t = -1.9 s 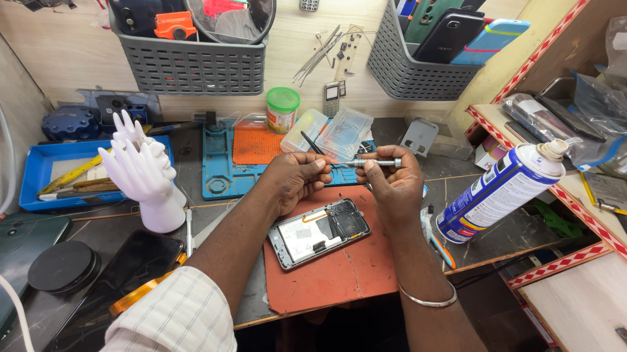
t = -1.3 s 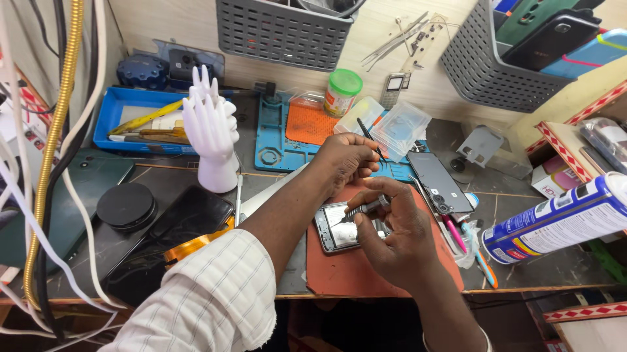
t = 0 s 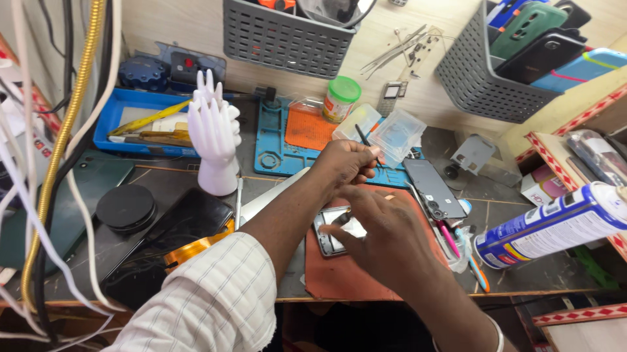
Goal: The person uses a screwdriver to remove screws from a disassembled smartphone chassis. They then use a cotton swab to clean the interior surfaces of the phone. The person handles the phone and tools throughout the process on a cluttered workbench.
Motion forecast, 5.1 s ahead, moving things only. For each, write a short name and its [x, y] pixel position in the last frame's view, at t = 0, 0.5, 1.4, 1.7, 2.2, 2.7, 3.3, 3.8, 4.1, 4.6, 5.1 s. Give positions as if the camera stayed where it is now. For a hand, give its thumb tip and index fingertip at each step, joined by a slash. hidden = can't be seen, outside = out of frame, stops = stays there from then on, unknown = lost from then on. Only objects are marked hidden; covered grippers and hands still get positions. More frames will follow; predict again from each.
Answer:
silver precision screwdriver: [342, 219] [341, 219] [426, 158] [424, 163] [433, 163] [356, 209] [340, 209] [422, 182] [430, 183] [431, 184] [362, 207]
left hand: [377, 150]/[375, 163] [378, 144]/[372, 161] [377, 141]/[376, 157] [379, 147]/[378, 160] [381, 140]/[378, 160] [327, 111]/[371, 149] [332, 111]/[373, 148] [374, 157]/[379, 165] [384, 182]/[387, 177] [385, 180]/[386, 174] [366, 168]/[376, 163]
right hand: [325, 232]/[337, 192] [330, 247]/[335, 197] [421, 156]/[440, 142] [417, 163]/[435, 149] [421, 162]/[446, 145] [344, 219]/[362, 177] [333, 222]/[330, 185] [407, 186]/[434, 165] [417, 187]/[444, 171] [420, 187]/[446, 171] [354, 216]/[374, 171]

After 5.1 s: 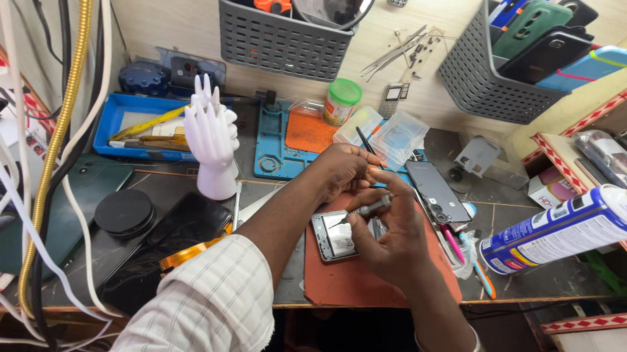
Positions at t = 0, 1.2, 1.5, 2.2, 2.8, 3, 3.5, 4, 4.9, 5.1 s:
silver precision screwdriver: [363, 210] [340, 212] [334, 214] [330, 217] [335, 215] [336, 215] [332, 217] [456, 155] [414, 193] [400, 192]
opened smartphone chassis: [356, 233] [356, 233] [356, 233] [356, 233] [356, 233] [356, 233] [356, 233] [359, 235] [368, 253] [368, 253]
left hand: [369, 169]/[379, 164] [369, 170]/[381, 164] [369, 171]/[380, 165] [370, 173]/[383, 163] [369, 174]/[384, 163] [369, 171]/[383, 162] [376, 161]/[383, 161] [385, 206]/[364, 196] [343, 135]/[341, 136] [343, 133]/[340, 135]
right hand: [355, 219]/[376, 173] [325, 228]/[330, 184] [325, 228]/[328, 191] [328, 236]/[323, 196] [328, 226]/[331, 192] [323, 230]/[331, 193] [324, 229]/[329, 196] [441, 150]/[469, 134] [403, 197]/[411, 174] [389, 197]/[398, 176]

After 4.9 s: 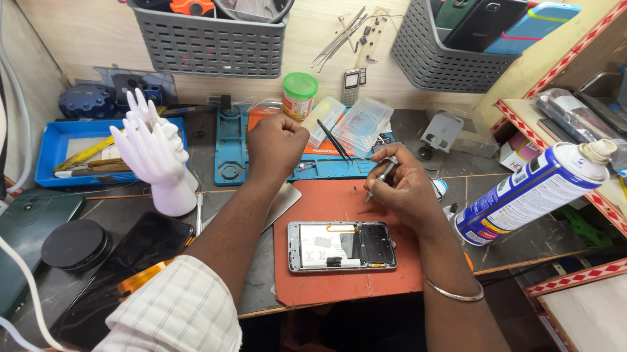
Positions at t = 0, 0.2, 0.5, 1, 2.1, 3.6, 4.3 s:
silver precision screwdriver: [381, 178] [366, 180] [368, 166] [332, 163] [382, 154] [340, 185] [304, 201]
left hand: [303, 130]/[301, 131] [302, 128]/[301, 130] [300, 131]/[296, 133] [302, 132]/[299, 134] [340, 159]/[339, 156] [303, 134]/[302, 135] [305, 135]/[306, 138]
right hand: [371, 184]/[375, 159] [356, 186]/[362, 163] [365, 169]/[370, 155] [334, 166]/[333, 159] [391, 151]/[395, 144] [345, 187]/[347, 158] [309, 204]/[303, 179]

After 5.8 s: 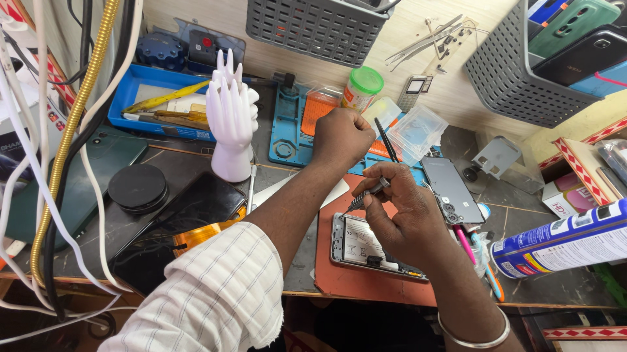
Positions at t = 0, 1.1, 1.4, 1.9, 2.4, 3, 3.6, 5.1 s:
silver precision screwdriver: [365, 196] [363, 196] [361, 198] [359, 197] [356, 196] [364, 197] [357, 197] [440, 179]
left hand: [368, 133]/[366, 137] [369, 133]/[367, 137] [369, 133]/[367, 136] [367, 130]/[366, 135] [367, 127]/[366, 133] [367, 131]/[366, 137] [366, 128]/[366, 134] [389, 186]/[395, 179]
right hand: [367, 200]/[369, 175] [354, 209]/[362, 181] [355, 208]/[358, 182] [354, 208]/[357, 162] [357, 210]/[356, 159] [344, 209]/[365, 165] [351, 215]/[359, 167] [427, 180]/[455, 162]

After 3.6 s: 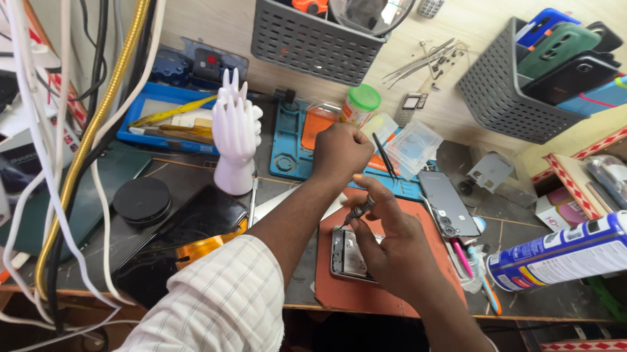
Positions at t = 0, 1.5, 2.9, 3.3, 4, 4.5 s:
silver precision screwdriver: [358, 210] [436, 193] [380, 243] [372, 244] [355, 248] [356, 250]
left hand: [365, 143]/[364, 149] [387, 199]/[393, 192] [375, 196]/[379, 189] [375, 196]/[379, 191] [372, 149]/[369, 151] [356, 155]/[352, 148]
right hand: [352, 227]/[359, 181] [424, 194]/[451, 177] [371, 258]/[389, 212] [361, 257]/[378, 214] [334, 259]/[358, 207] [337, 258]/[353, 216]

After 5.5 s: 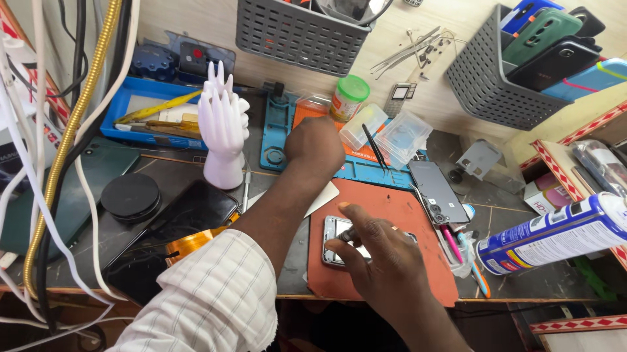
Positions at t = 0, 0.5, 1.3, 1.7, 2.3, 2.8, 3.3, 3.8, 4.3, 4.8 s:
silver precision screwdriver: [346, 236] [348, 234] [355, 229] [371, 160] [401, 159] [406, 162] [404, 163] [382, 237] [359, 239] [341, 251]
left hand: [330, 142]/[326, 138] [329, 152]/[325, 143] [341, 143]/[332, 137] [334, 148]/[329, 142] [356, 165]/[359, 152] [365, 166]/[363, 159] [368, 174]/[361, 163] [341, 169]/[344, 158] stops
right hand: [328, 244]/[346, 202] [332, 248]/[348, 204] [350, 242]/[358, 208] [364, 164]/[375, 154] [398, 162]/[414, 155] [401, 163]/[417, 156] [400, 166]/[416, 157] [378, 248]/[398, 206] [353, 251]/[363, 212] [345, 254]/[346, 222]

